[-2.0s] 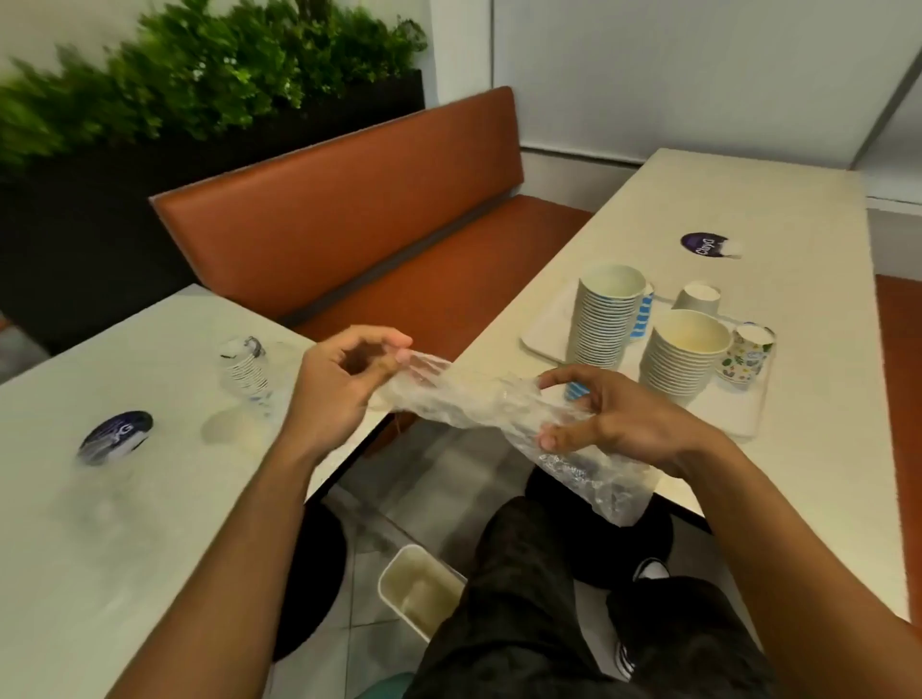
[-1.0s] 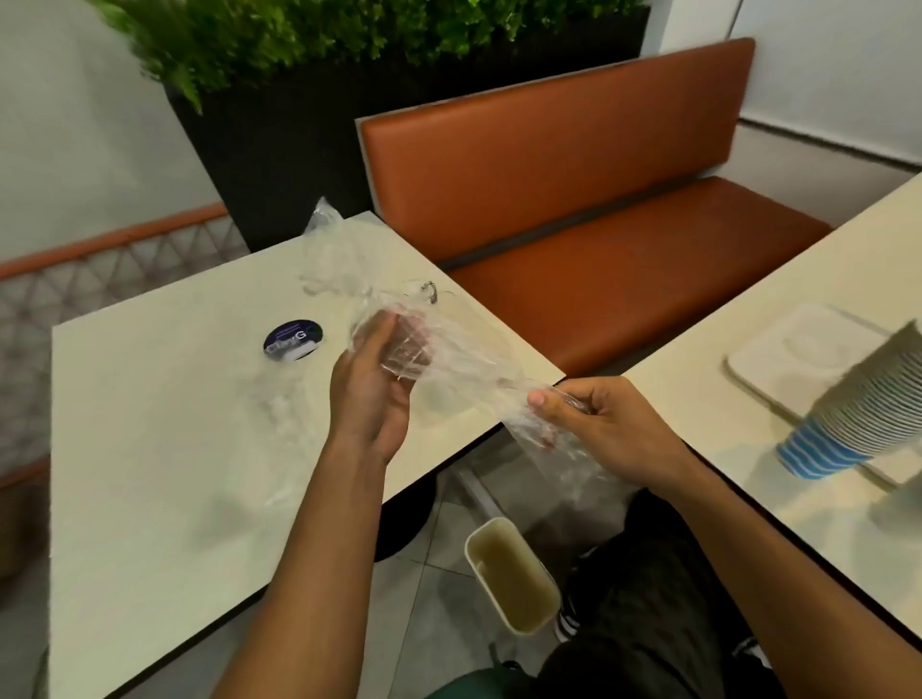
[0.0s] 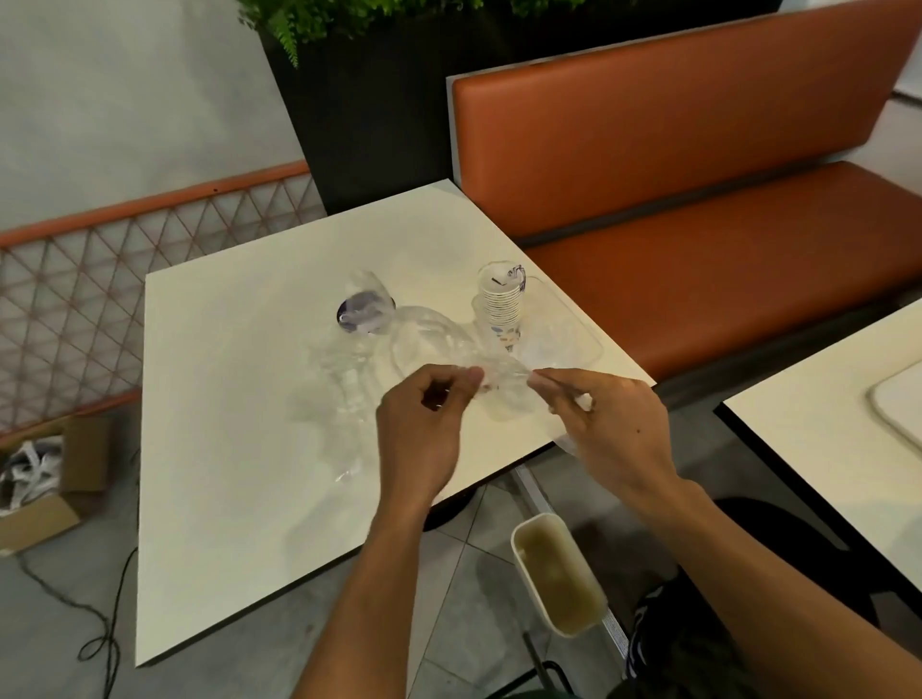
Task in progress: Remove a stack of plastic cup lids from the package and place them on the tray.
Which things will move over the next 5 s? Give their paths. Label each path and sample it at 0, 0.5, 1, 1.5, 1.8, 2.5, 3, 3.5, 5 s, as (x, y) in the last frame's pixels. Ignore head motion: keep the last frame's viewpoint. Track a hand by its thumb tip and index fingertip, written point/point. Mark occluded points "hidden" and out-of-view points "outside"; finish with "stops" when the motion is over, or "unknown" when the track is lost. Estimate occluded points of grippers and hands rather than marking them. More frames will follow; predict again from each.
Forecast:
long clear plastic sleeve: (454, 353) (451, 339) (400, 376) (387, 354) (375, 383) stops
stack of translucent plastic cups: (545, 346) (545, 346) (545, 346) (545, 346) (545, 346) (552, 325) (586, 267) (734, 339) outside
short clear plastic bag: (545, 343) (545, 343) (545, 343) (545, 343) (545, 343) (555, 313) (593, 238) (782, 311) outside
left hand: (474, 367)/(473, 374) (419, 375)/(428, 392) (402, 355)/(401, 355) (389, 354)/(356, 351) (507, 336)/(485, 314) (558, 320)/(536, 299) (584, 239)/(555, 226) (766, 315)/(720, 269) outside
right hand: (534, 382)/(533, 372) (508, 372)/(498, 396) (527, 397)/(521, 384) (562, 376)/(556, 364) (577, 338)/(590, 317) (577, 345)/(575, 320) (584, 293)/(627, 254) (702, 380)/(757, 314) outside

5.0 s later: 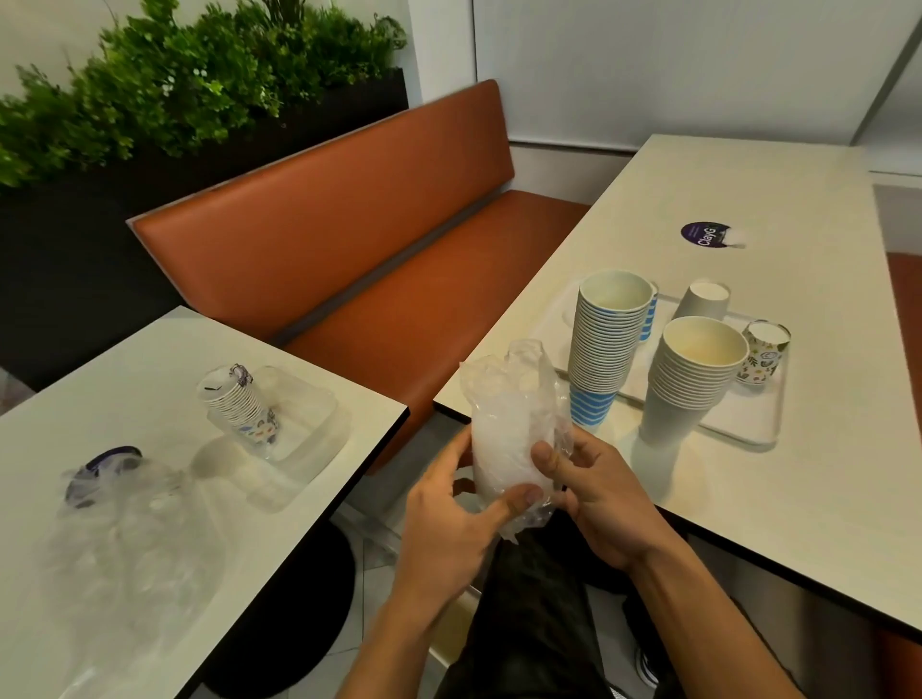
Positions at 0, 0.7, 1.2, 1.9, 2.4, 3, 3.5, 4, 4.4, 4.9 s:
stack of translucent plastic cups: (511, 440) (484, 421) (461, 371) (482, 354) (506, 366) (493, 392) (489, 390) (493, 382) (482, 395) (442, 388)
short clear plastic bag: (519, 418) (491, 407) (470, 367) (488, 357) (506, 365) (490, 393) (477, 405) (480, 407) (478, 420) (472, 397)
left hand: (544, 488)/(492, 422) (512, 479)/(461, 384) (468, 389)/(437, 326) (481, 394)/(462, 327) (492, 352)/(484, 326) (464, 357)/(471, 331) (467, 352)/(468, 347) (474, 410)/(464, 358) (478, 438)/(458, 362) (471, 429)/(440, 348)
right hand: (538, 447)/(522, 416) (502, 397)/(484, 387) (496, 367)/(486, 364) (523, 346)/(506, 349) (490, 380)/(524, 346) (487, 408)/(523, 363) (485, 398)/(504, 349) (509, 382)/(507, 379) (488, 385)/(496, 376) (472, 392)/(507, 382)

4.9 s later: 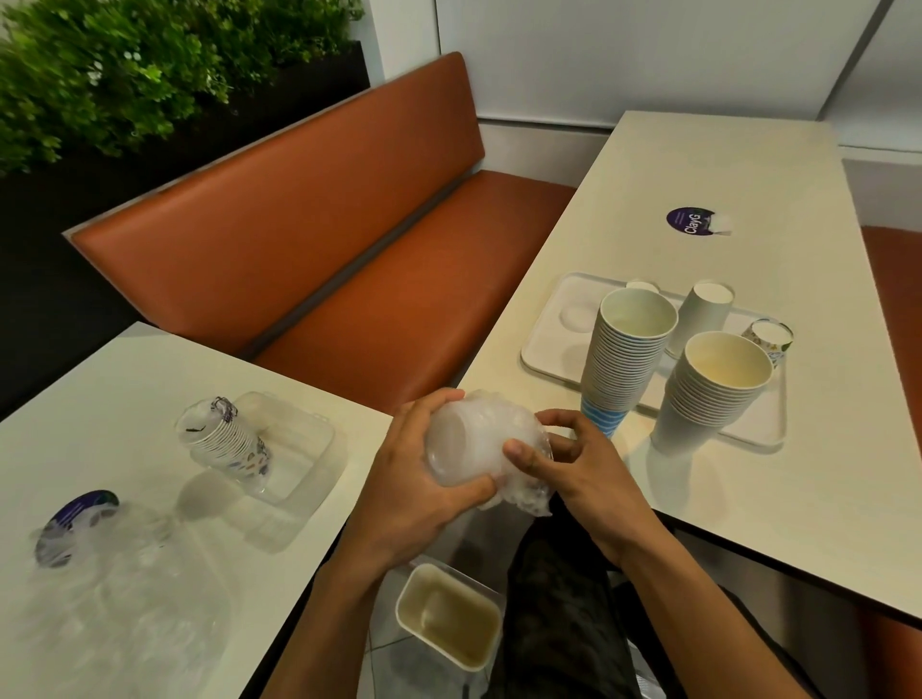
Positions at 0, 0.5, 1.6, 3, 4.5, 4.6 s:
stack of translucent plastic cups: (473, 441) (467, 437) (463, 434) (450, 364) (536, 382) (536, 382)
short clear plastic bag: (507, 450) (515, 448) (514, 468) (519, 503) (504, 492) (494, 492)
left hand: (505, 480)/(460, 389) (505, 464)/(446, 379) (509, 459)/(435, 382) (451, 373)/(446, 359) (485, 412)/(478, 406) (487, 471)/(476, 458)
right hand: (509, 447)/(531, 417) (529, 423)/(519, 445) (521, 406)/(498, 423) (519, 444)/(516, 460) (536, 457)/(499, 452) (522, 476)/(488, 450)

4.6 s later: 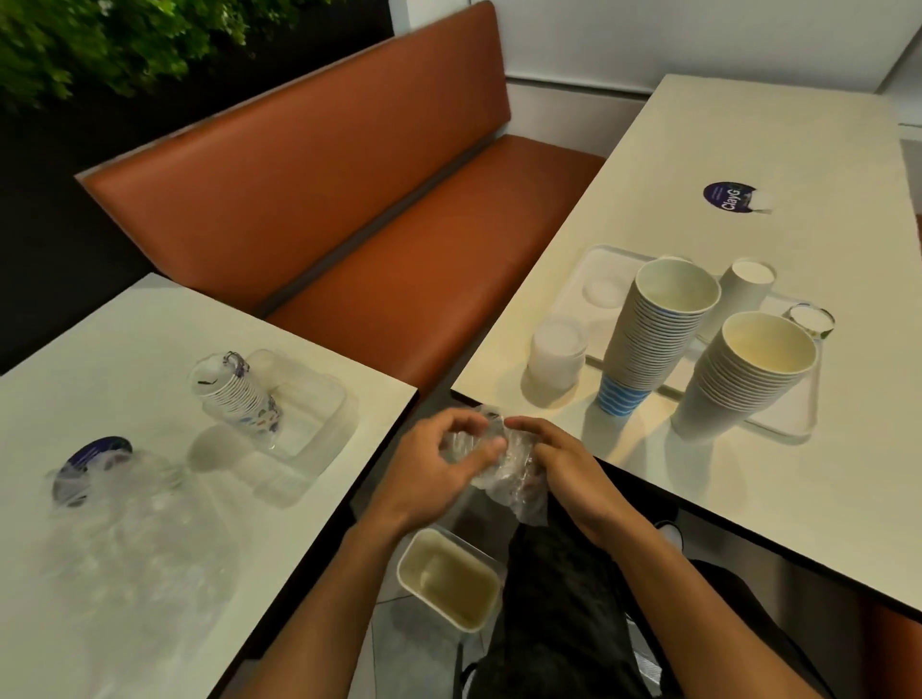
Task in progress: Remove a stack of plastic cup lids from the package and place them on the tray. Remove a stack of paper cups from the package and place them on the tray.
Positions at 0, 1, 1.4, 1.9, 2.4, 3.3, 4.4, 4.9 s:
short clear plastic bag: (507, 464) (331, 489) (284, 539) (262, 528) (229, 527) (25, 540) (65, 558) (65, 558)
left hand: (503, 442)/(491, 428) (86, 513)/(98, 501) (210, 526)/(229, 519) (67, 533)/(115, 530) (90, 545)/(91, 541) (63, 556)/(47, 538) (20, 562)/outside (49, 581)/(26, 594)
right hand: (536, 449)/(503, 421) (388, 463)/(374, 432) (335, 477)/(310, 449) (324, 468)/(306, 451) (304, 483)/(292, 460) (215, 510)/(208, 467) (178, 569)/(171, 524) (180, 632)/(177, 561)

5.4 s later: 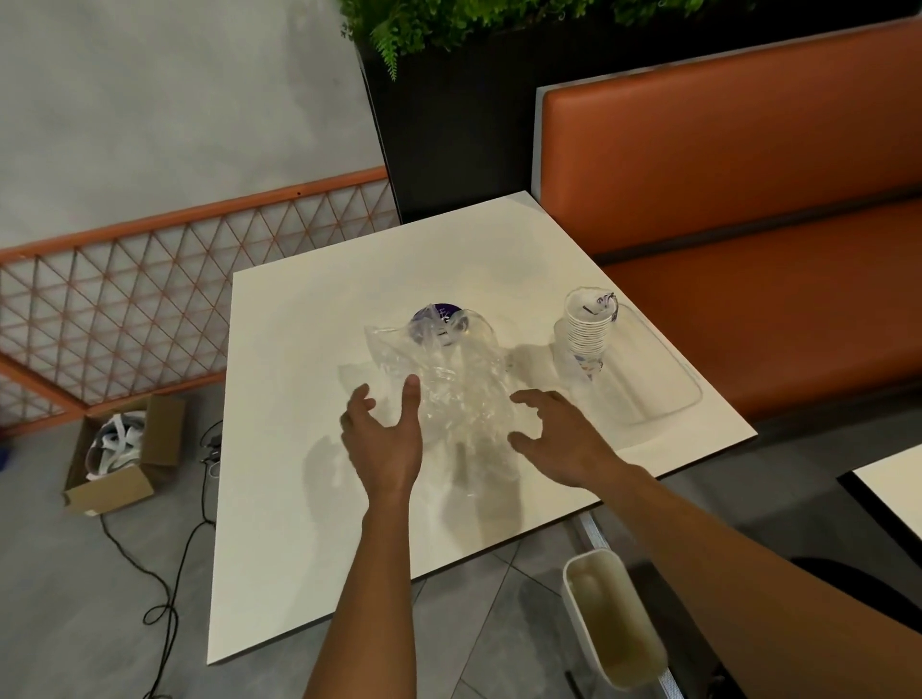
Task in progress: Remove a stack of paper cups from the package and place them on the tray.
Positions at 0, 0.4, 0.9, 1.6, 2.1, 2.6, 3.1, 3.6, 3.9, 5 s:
stack of small patterned paper cups: (588, 330) (588, 330) (599, 320) (696, 291) (919, 340) outside outside outside outside outside
plastic sleeve with purple print: (589, 324) (589, 324) (601, 314) (700, 274) outside outside outside outside outside outside
left hand: (409, 377)/(372, 386) (564, 332)/(525, 307) (625, 320)/(575, 294) (724, 269)/(682, 231) outside/(879, 271) outside outside outside outside outside
right hand: (511, 433)/(511, 393) (636, 360)/(630, 345) (649, 372)/(650, 349) (656, 353)/(719, 278) (810, 408)/(860, 335) outside outside outside outside outside

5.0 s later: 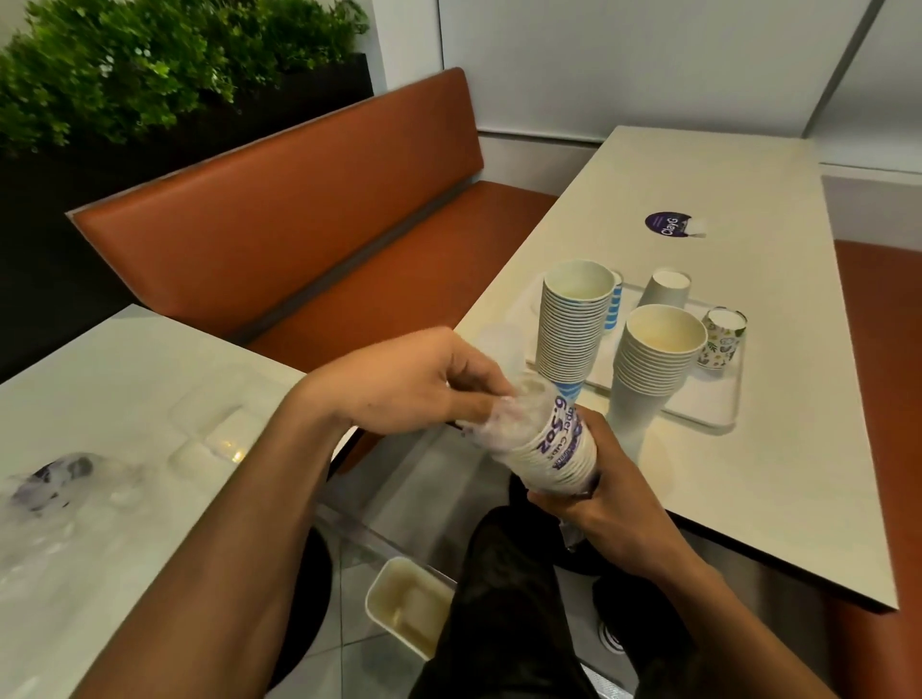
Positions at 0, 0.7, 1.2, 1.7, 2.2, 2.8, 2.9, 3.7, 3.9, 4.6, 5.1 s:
stack of small patterned paper cups: (547, 444) (557, 438) (555, 436) (558, 428) (527, 399) (504, 397) (507, 399) (521, 389) (528, 389) (537, 396) (549, 402)
plastic sleeve with purple print: (539, 429) (547, 417) (537, 407) (539, 399) (503, 348) (479, 334) (492, 337) (530, 366) (542, 374) (557, 406) (557, 425)
left hand: (490, 407)/(514, 408) (501, 367)/(494, 374) (489, 413)/(490, 360) (498, 370)/(502, 339) (552, 416)/(529, 379) (535, 390)/(503, 342) (549, 397)/(506, 349) (565, 360)/(502, 300) (581, 397)/(515, 337) (591, 387)/(514, 314) (599, 433)/(531, 366)
right hand: (529, 500)/(546, 410) (551, 498)/(566, 416) (544, 503)/(557, 415) (551, 441)/(543, 402) (528, 473)/(531, 412) (523, 488)/(516, 430) (527, 490)/(514, 431) (519, 475)/(521, 406) (525, 480)/(525, 405) (534, 483)/(538, 404) (545, 498)/(546, 414)

